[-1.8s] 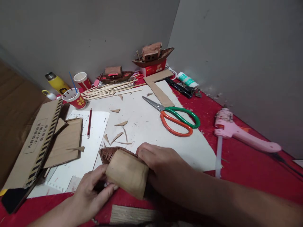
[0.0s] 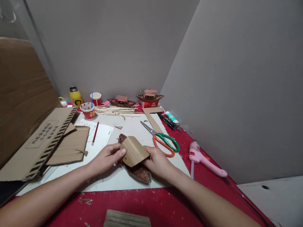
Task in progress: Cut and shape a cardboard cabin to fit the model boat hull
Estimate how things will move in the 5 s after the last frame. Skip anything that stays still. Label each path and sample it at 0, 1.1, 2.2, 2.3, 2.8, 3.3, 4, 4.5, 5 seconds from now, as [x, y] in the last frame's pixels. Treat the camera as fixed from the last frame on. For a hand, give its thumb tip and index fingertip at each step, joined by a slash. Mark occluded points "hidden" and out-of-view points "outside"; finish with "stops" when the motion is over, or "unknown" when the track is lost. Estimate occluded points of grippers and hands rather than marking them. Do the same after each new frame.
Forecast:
curved cardboard cabin piece: [134, 151] [135, 154] [132, 152] [131, 151] [135, 154] [143, 156] [141, 141] [142, 141] [136, 140]
left hand: [126, 149]/[125, 157] [125, 156]/[125, 155] [126, 151]/[124, 141] [125, 150]/[124, 142] [129, 150]/[125, 144] [135, 167]/[132, 161] [137, 160]/[134, 156] [138, 159]/[136, 161] [126, 153]/[123, 158]
right hand: [140, 158]/[136, 158] [143, 159]/[140, 159] [144, 159]/[142, 159] [144, 158]/[142, 159] [146, 155]/[139, 148] [150, 154]/[142, 151] [144, 163]/[140, 163] [143, 164]/[138, 165] [156, 143]/[156, 127]

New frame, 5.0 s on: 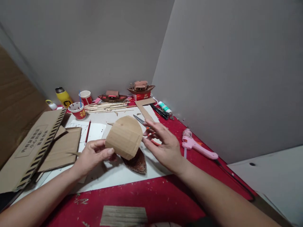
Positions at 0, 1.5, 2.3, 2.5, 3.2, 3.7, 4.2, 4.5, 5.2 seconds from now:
curved cardboard cabin piece: [125, 137] [130, 146] [125, 145] [131, 151] [130, 153] [128, 151] [123, 147] [135, 159] [131, 149]
left hand: [115, 151]/[113, 156] [123, 152]/[124, 148] [116, 140]/[117, 147] [120, 148]/[115, 159] [120, 150]/[113, 158] [115, 147]/[111, 153] [113, 141]/[111, 148] [126, 154]/[123, 155] [122, 148]/[123, 146]
right hand: [145, 138]/[143, 121] [145, 144]/[133, 133] [143, 141]/[132, 130] [140, 137]/[133, 130] [140, 143]/[141, 140] [141, 139]/[142, 139] [142, 150]/[133, 127] [145, 147]/[135, 134] [142, 151]/[136, 146]

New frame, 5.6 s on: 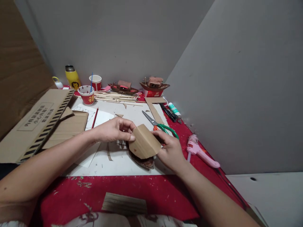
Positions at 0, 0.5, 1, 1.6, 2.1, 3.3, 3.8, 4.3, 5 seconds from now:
left hand: [136, 141]/[136, 137] [144, 133]/[142, 131] [139, 135]/[136, 131] [133, 137]/[134, 134] [134, 137]/[136, 134] [143, 134]/[143, 128] [141, 134]/[142, 127] [141, 134]/[144, 126] [141, 134]/[150, 134]
right hand: [154, 142]/[147, 136] [161, 137]/[154, 128] [154, 143]/[149, 141] [151, 146]/[151, 146] [151, 147]/[151, 146] [151, 147]/[147, 141] [153, 147]/[149, 144] [152, 147]/[146, 145] [153, 149]/[147, 146]

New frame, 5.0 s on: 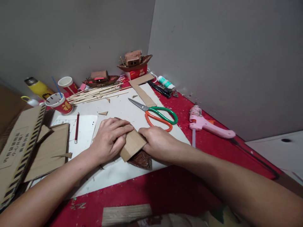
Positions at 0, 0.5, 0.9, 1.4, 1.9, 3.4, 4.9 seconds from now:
curved cardboard cabin piece: [132, 144] [132, 144] [130, 130] [132, 124] [144, 106] [111, 96] [115, 113]
brown model boat hull: [138, 156] [138, 156] [132, 146] [131, 135] [138, 97] [109, 97] [113, 126]
left hand: [124, 134]/[135, 129] [124, 134]/[135, 129] [101, 119]/[103, 104] [117, 142]/[126, 136] [126, 125]/[133, 125] [103, 109]/[89, 79] [118, 123]/[103, 100]
right hand: [146, 144]/[139, 142] [146, 144]/[139, 143] [136, 138]/[133, 140] [143, 129]/[137, 127] [146, 118]/[143, 114] [123, 107]/[121, 106] [127, 123]/[117, 96]

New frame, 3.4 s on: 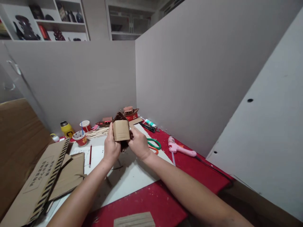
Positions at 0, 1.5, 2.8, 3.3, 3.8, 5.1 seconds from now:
curved cardboard cabin piece: [122, 131] [123, 141] [121, 140] [122, 139] [121, 140] [123, 133]
brown model boat hull: [122, 131] [122, 149] [123, 139] [123, 138] [122, 144] [125, 151]
left hand: [118, 137]/[112, 123] [125, 147]/[116, 133] [120, 147]/[115, 133] [121, 145]/[112, 133] [120, 147]/[116, 134] [112, 140]/[113, 137]
right hand: [128, 136]/[127, 136] [130, 148]/[124, 131] [128, 146]/[125, 138] [129, 146]/[126, 140] [127, 147]/[126, 145] [123, 140]/[123, 139]

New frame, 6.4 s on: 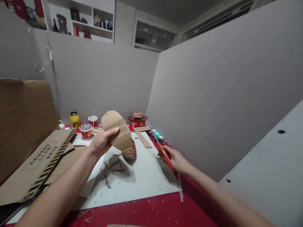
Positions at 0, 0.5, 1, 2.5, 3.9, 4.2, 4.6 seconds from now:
curved cardboard cabin piece: [117, 131] [117, 131] [120, 133] [128, 145] [137, 154] [137, 157] [141, 163]
green and orange scissors: hidden [154, 165] hidden [154, 171] [162, 175] [162, 174] [163, 180]
left hand: [119, 128]/[118, 121] [120, 128]/[120, 117] [125, 130]/[123, 118] [132, 135]/[132, 129] [141, 142]/[141, 139] [142, 145]/[142, 143] [146, 148]/[145, 147]

